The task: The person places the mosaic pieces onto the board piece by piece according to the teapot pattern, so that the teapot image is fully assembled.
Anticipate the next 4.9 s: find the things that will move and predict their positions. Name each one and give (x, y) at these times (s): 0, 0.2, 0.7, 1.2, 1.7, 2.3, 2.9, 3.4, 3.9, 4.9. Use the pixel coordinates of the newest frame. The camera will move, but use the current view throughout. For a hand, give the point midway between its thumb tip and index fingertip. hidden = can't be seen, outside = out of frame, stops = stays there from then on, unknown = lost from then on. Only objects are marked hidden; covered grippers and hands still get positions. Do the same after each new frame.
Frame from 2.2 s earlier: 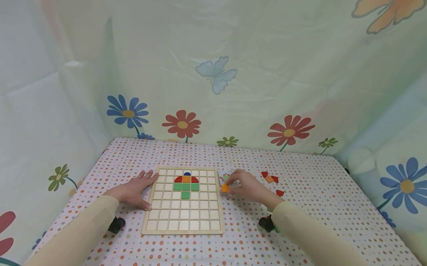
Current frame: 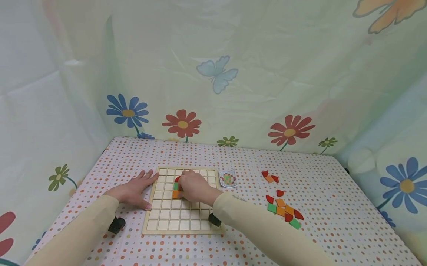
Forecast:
pale orange square tile: (270, 179) (270, 179) (270, 179) (270, 179) (270, 179) (270, 179) (270, 179) (270, 183) (268, 182) (213, 184)
right hand: (188, 197) (189, 197) (188, 195) (207, 184) (247, 178) (285, 179) (281, 182) (281, 185) (279, 184) (224, 186)

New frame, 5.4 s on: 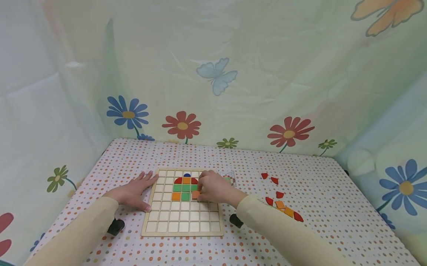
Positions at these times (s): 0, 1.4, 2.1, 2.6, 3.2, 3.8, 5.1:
green square tile: (271, 210) (271, 210) (271, 210) (271, 210) (271, 210) (271, 210) (258, 204)
right hand: (208, 197) (206, 197) (210, 192) (238, 186) (273, 194) (290, 207) (269, 208)

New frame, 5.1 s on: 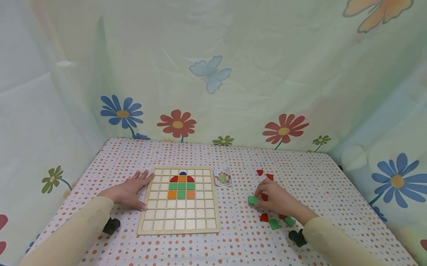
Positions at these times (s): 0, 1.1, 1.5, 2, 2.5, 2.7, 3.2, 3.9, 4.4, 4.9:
green square tile: (253, 200) (193, 203) stops
right hand: (264, 204) (206, 206) (203, 206) (202, 204) (202, 204) (202, 204) (215, 198) (272, 201) (286, 223) (283, 226)

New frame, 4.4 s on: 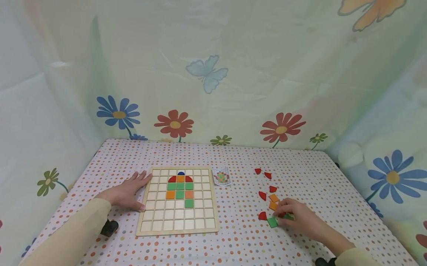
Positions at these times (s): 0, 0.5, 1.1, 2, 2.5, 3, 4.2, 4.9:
green square tile: (272, 222) (272, 222) (260, 214) (200, 205) (179, 200) (171, 203) stops
right hand: (284, 221) (282, 224) (270, 217) (212, 205) (190, 202) (184, 205) (182, 204) (206, 198)

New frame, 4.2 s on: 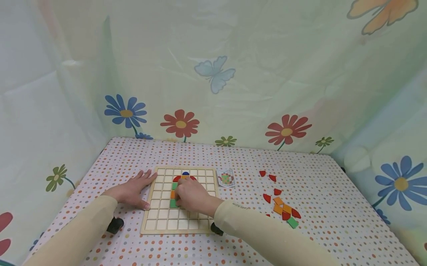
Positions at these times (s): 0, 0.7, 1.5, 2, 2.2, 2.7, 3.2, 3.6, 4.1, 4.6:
green square tile: (292, 222) (292, 222) (292, 222) (292, 222) (293, 222) (292, 223) (292, 224) (281, 216) (239, 206) (214, 205)
right hand: (186, 204) (211, 198) (278, 198) (303, 219) (303, 222) (303, 224) (303, 226) (292, 219) (251, 209) (225, 208)

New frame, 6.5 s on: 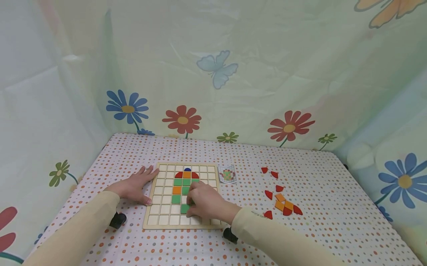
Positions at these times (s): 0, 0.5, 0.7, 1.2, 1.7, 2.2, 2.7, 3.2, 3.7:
right hand: (198, 213) (197, 211) (197, 211) (212, 202) (255, 192) (285, 196) (288, 198) stops

